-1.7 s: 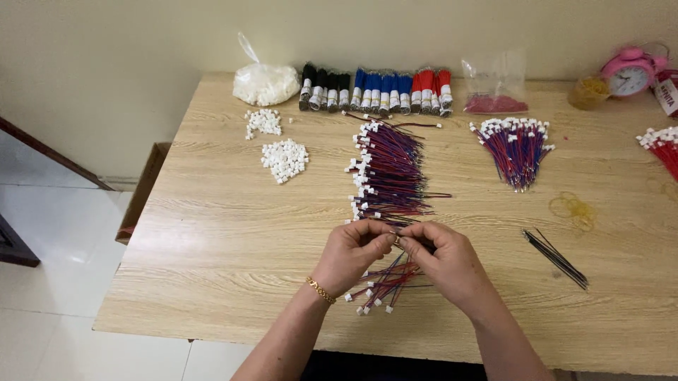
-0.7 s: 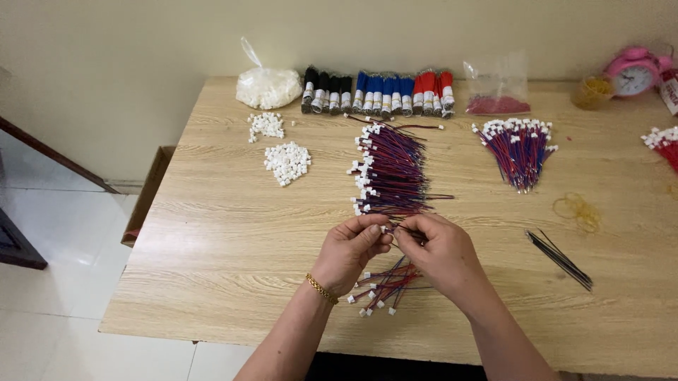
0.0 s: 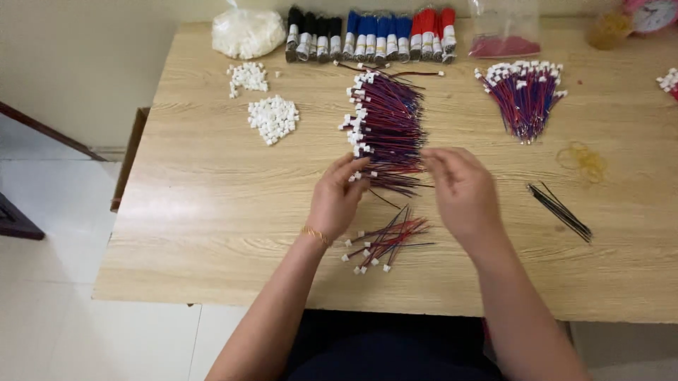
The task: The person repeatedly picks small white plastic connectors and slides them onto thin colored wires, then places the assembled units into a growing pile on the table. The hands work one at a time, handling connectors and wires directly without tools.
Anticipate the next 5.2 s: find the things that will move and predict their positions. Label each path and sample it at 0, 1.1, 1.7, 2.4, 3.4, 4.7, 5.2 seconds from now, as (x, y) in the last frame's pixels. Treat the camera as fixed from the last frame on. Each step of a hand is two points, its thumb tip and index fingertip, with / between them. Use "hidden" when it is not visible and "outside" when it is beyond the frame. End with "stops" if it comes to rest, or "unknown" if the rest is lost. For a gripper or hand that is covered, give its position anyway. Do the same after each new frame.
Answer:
bundle of black wires: (559, 212) (559, 212) (559, 212) (559, 212) (559, 212) (535, 183) (491, 180)
red and blue wires with white connector: hidden (371, 193) (380, 194) (382, 196) (394, 179) hidden hidden
left hand: (367, 184)/(369, 163) (354, 196)/(356, 186) (365, 189)/(371, 182) (366, 192)/(372, 184) (371, 171)/(372, 160) (355, 244)/(357, 236) (355, 234)/(356, 232)
right hand: (429, 161)/(422, 160) (392, 196)/(390, 194) (387, 191)/(388, 197) (391, 193)/(393, 199) (445, 168)/(442, 165) (527, 174)/(521, 169) (489, 174)/(482, 169)

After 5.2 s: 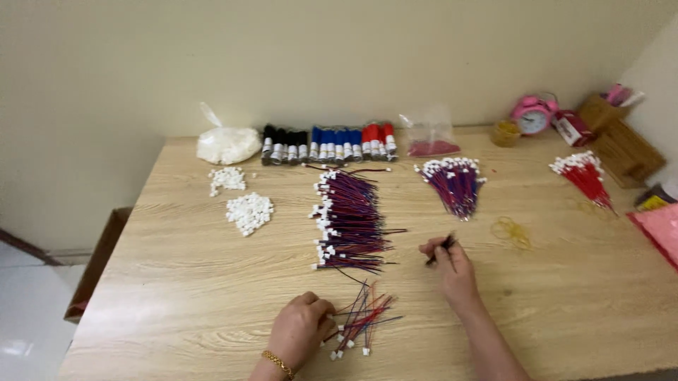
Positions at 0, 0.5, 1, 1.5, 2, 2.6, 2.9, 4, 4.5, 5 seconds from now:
bundle of black wires: (440, 251) (402, 244) (372, 254) (373, 260) (368, 250) (366, 252) (366, 254) (377, 263) (369, 267) (369, 262)
red and blue wires with white connector: (345, 313) (363, 309) (364, 287) (354, 260) (349, 251) (352, 254) (354, 256) (340, 266) hidden hidden
red and blue wires with white connector: hidden hidden hidden (345, 327) (345, 327) (345, 327) (345, 327) (317, 305) (354, 274) (351, 264)
left hand: (330, 315)/(331, 313) (342, 311)/(353, 304) (347, 280)/(349, 274) (350, 257)/(351, 256) (339, 251)/(342, 241) (344, 256)/(345, 244) (346, 256)/(349, 246) (316, 312)/(315, 306) (353, 269)/(351, 261) (343, 263)/(348, 256)
right hand: (439, 246)/(433, 243) (396, 240)/(385, 228) (371, 256)/(367, 264) (363, 260)/(358, 257) (362, 248)/(360, 243) (361, 256)/(362, 249) (358, 256)/(359, 251) (369, 265)/(368, 266) (364, 271)/(361, 269) (360, 267)/(360, 264)

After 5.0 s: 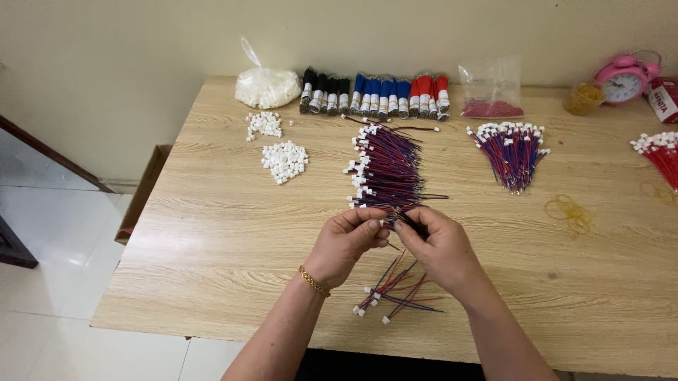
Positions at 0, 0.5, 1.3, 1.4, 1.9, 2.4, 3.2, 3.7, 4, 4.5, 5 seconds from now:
bundle of black wires: (411, 224) (413, 225) (411, 224) (410, 223) (422, 208) (455, 214) (420, 235) (417, 231) stops
red and blue wires with white connector: hidden hidden hidden hidden hidden (405, 298) (396, 246) (394, 237) (391, 230) stops
left hand: (377, 223)/(384, 215) (376, 223)/(384, 215) (378, 222)/(386, 216) (379, 222)/(386, 217) (379, 211)/(383, 205) (394, 326)/(390, 309) (382, 241)/(386, 232) (386, 230)/(390, 223) (379, 226)/(385, 217) stops
right hand: (396, 229)/(396, 226) (397, 224)/(398, 225) (397, 225)/(401, 225) (397, 226)/(402, 224) (412, 205)/(410, 203) (452, 213)/(446, 211) (408, 236)/(405, 236) (400, 234)/(398, 230) stops

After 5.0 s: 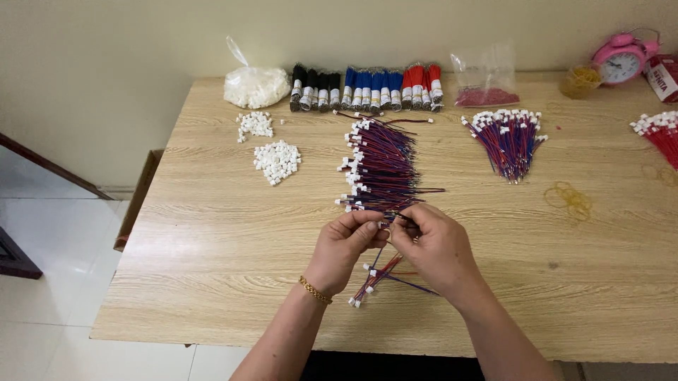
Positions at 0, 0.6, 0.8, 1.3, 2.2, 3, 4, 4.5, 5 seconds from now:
bundle of black wires: (410, 223) (407, 222) (405, 220) (463, 197) (407, 234) (405, 228) (411, 216) (426, 212) (409, 228)
red and blue wires with white connector: hidden hidden hidden (400, 278) (388, 242) (383, 228) (385, 222) hidden hidden
red and blue wires with white connector: hidden hidden hidden hidden (405, 286) (405, 286) (405, 286) (406, 287) (391, 239)
left hand: (374, 224)/(380, 217) (375, 225)/(382, 219) (379, 223)/(385, 216) (368, 252)/(374, 233) (382, 236)/(384, 228) (369, 226)/(376, 218) (370, 218)/(374, 210) (376, 283)/(374, 275) (379, 233)/(380, 225)
right hand: (393, 226)/(396, 226) (388, 228)/(391, 228) (388, 219)/(395, 221) (455, 200)/(447, 198) (394, 237)/(392, 230) (389, 231)/(389, 227) (399, 211)/(397, 214) (420, 214)/(417, 219) (398, 233)/(394, 225)

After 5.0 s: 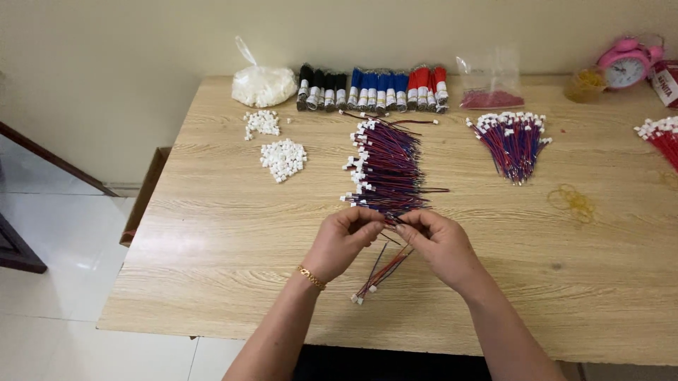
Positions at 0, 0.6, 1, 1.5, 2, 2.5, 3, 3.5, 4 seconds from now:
bundle of black wires: (411, 224) (410, 219) (405, 218) (405, 219) (403, 220) (448, 203) (429, 231) (419, 230) (414, 215)
red and blue wires with white connector: (393, 233) (385, 217) (383, 217) (388, 220) (390, 223) hidden hidden hidden hidden
red and blue wires with white connector: hidden hidden hidden hidden hidden (390, 267) (394, 266) (396, 234) (388, 217)
left hand: (381, 229)/(383, 221) (373, 215)/(379, 209) (371, 218)/(375, 205) (376, 221)/(378, 205) (383, 224)/(384, 209) (378, 264)/(377, 243) (379, 283)/(377, 278) (385, 233)/(387, 223) (375, 210)/(383, 207)
right hand: (400, 229)/(397, 221) (394, 221)/(391, 218) (391, 218)/(392, 217) (393, 218)/(396, 219) (393, 221)/(395, 218) (442, 207)/(436, 205) (419, 228)/(417, 225) (405, 233)/(404, 229) (399, 220)/(400, 214)

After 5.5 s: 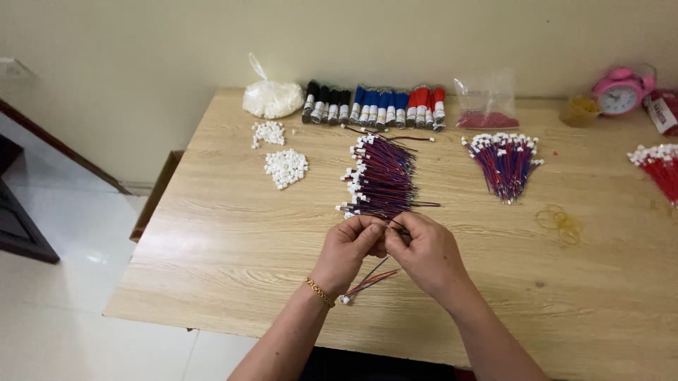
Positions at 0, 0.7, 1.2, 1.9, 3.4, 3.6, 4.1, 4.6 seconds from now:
bundle of black wires: (400, 229) (397, 238) (386, 250) (389, 222) (389, 222) (397, 215) (386, 215) (385, 214)
red and blue wires with white connector: (371, 284) (371, 284) (384, 290) (374, 233) (376, 229) (374, 216) stops
left hand: (378, 228)/(383, 226) (358, 309)/(350, 277) (352, 276)/(350, 273) (359, 225)/(360, 221) (368, 219)/(369, 219) (359, 214)/(365, 205) (362, 219)/(366, 208) (364, 221)/(368, 209)
right hand: (388, 232)/(391, 235) (402, 241)/(395, 237) (388, 251)/(382, 251) (384, 224)/(380, 222) (383, 226)/(381, 226) (388, 220)/(388, 219) (380, 221)/(379, 217) (380, 220)/(383, 224)

